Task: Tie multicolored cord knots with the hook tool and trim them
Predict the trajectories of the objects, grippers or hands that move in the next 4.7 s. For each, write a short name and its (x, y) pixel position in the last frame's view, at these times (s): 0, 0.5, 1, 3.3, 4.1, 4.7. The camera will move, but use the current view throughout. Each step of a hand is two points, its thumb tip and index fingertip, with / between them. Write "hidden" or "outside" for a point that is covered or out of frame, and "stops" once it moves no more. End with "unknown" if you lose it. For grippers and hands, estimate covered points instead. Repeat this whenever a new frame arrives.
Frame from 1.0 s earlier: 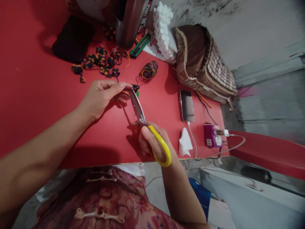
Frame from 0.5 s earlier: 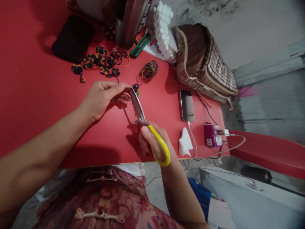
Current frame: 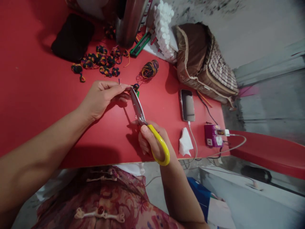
scissors with yellow and red handles: (144, 124) (144, 123) (144, 130) (178, 120) stops
multicolored cord flower knot: (135, 87) (136, 86) (132, 88) (129, 92) (146, 78) (132, 89)
left hand: (127, 85)/(130, 90) (130, 85)/(130, 92) (127, 81)/(128, 88) (130, 83)/(125, 93) (162, 180)/(143, 171) (139, 83)/(127, 92)
right hand: (139, 123)/(131, 124) (138, 122)/(131, 125) (131, 135)/(130, 130) unknown

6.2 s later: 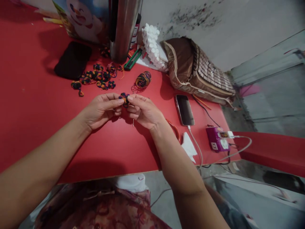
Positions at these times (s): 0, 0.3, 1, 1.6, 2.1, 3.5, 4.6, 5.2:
multicolored cord flower knot: (124, 99) (124, 103) (121, 104) (123, 99) (123, 100) (123, 101) (119, 99) (120, 96)
green-handled hook tool: (133, 111) (133, 111) (133, 111) (133, 111) hidden hidden (132, 94) (134, 92)
left hand: (129, 103)/(121, 103) (129, 107)/(124, 105) (125, 96)/(121, 101) (123, 94)/(118, 100) (124, 99)/(121, 100) (125, 101)/(120, 91) (119, 104)/(123, 90) (123, 98)/(124, 93)
right hand: (124, 95)/(130, 101) (125, 96)/(131, 103) (123, 99)/(130, 105) (135, 79)/(140, 93) (122, 100)/(128, 100) (120, 105)/(123, 93) (124, 101)/(123, 103) (135, 89)/(136, 96)

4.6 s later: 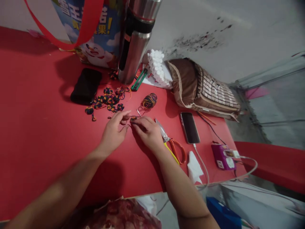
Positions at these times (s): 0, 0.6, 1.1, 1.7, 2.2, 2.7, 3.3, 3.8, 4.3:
multicolored cord flower knot: (129, 121) (137, 118) (134, 130) (141, 135) (142, 143) (143, 140) (136, 138) (114, 137) (112, 132)
green-handled hook tool: (141, 116) (142, 118) (143, 119) (144, 121) (146, 125) (148, 128) (147, 127) (145, 124) (147, 126)
left hand: (128, 125)/(132, 113) (133, 124)/(134, 118) (135, 127)/(132, 118) (137, 131)/(132, 120) (136, 131)/(133, 122) (136, 130)/(137, 121) (132, 128)/(131, 116) (113, 123)/(109, 113) (97, 119)/(98, 112)
right hand: (133, 123)/(132, 125) (145, 117)/(145, 120) (144, 116)/(143, 120) (144, 113)/(145, 120) (144, 115)/(146, 116) (143, 115)/(147, 111) (147, 112)/(150, 109) (145, 113)/(146, 111) (145, 113)/(144, 110)

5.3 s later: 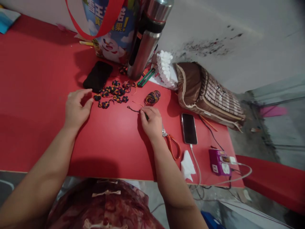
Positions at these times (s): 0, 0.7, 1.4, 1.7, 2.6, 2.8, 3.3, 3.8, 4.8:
multicolored cord flower knot: (105, 105) (105, 105) (105, 105) (105, 105) (106, 112) (107, 111) (108, 106) (118, 101) (121, 103)
multicolored cord flower knot: (97, 98) (99, 111) (87, 102) (93, 105) (94, 110) (93, 109) (96, 105) hidden hidden
left hand: (90, 100)/(91, 91) (99, 113)/(101, 109) (95, 100)/(93, 96) (100, 103)/(104, 100) (102, 109)/(104, 103) (100, 109)/(104, 104) (97, 105)/(100, 97) (117, 118)/(116, 103) (111, 113)/(111, 103)
right hand: (141, 110)/(137, 111) (141, 110)/(137, 111) (141, 110)/(137, 112) (141, 110)/(137, 112) (112, 119)/(110, 110) (115, 113)/(113, 103) (110, 108)/(112, 99) (121, 104)/(116, 101) (129, 106)/(122, 101)

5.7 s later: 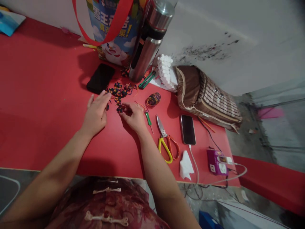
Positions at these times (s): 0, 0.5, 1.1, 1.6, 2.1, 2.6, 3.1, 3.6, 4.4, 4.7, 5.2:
multicolored cord flower knot: (120, 109) (113, 107) (114, 104) (115, 112) (114, 110) (115, 110) (115, 110) (115, 110) (115, 110) (116, 109) (112, 106)
left hand: (104, 110)/(113, 96) (100, 105)/(101, 95) (106, 107)/(111, 101) (112, 112)/(117, 106) (112, 112)/(115, 108) (111, 112)/(112, 100) (111, 109)/(110, 96) (108, 108)/(107, 95) (108, 108)/(108, 98) (110, 109)/(103, 106) (106, 107)/(105, 103)
right hand: (119, 112)/(119, 106) (117, 108)/(114, 104) (120, 107)/(116, 102) (122, 102)/(119, 93) (129, 93)/(126, 89) (123, 98)/(119, 93) (127, 102)/(126, 92) (114, 102)/(111, 98) (124, 96)/(119, 94) (119, 108)/(116, 103) (115, 108)/(114, 100)

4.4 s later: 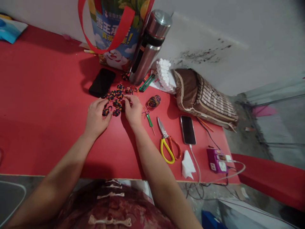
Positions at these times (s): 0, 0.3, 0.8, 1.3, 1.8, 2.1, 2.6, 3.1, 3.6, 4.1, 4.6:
left hand: (110, 111)/(109, 102) (111, 112)/(105, 109) (108, 110)/(107, 106) (110, 110)/(106, 109) (108, 105)/(103, 105) (107, 104)/(104, 106) (106, 103)/(105, 103) (139, 126)/(143, 101) (127, 114)/(134, 99) (130, 118)/(134, 112) (131, 117)/(130, 120)
right hand: (125, 99)/(120, 97) (120, 111)/(117, 106) (117, 111)/(115, 103) (121, 115)/(121, 105) (160, 101)/(159, 88) (151, 113)/(149, 105) (142, 110)/(137, 109) (160, 104)/(156, 100) (140, 118)/(141, 116) (172, 198)/(163, 195) (147, 129)/(147, 124)

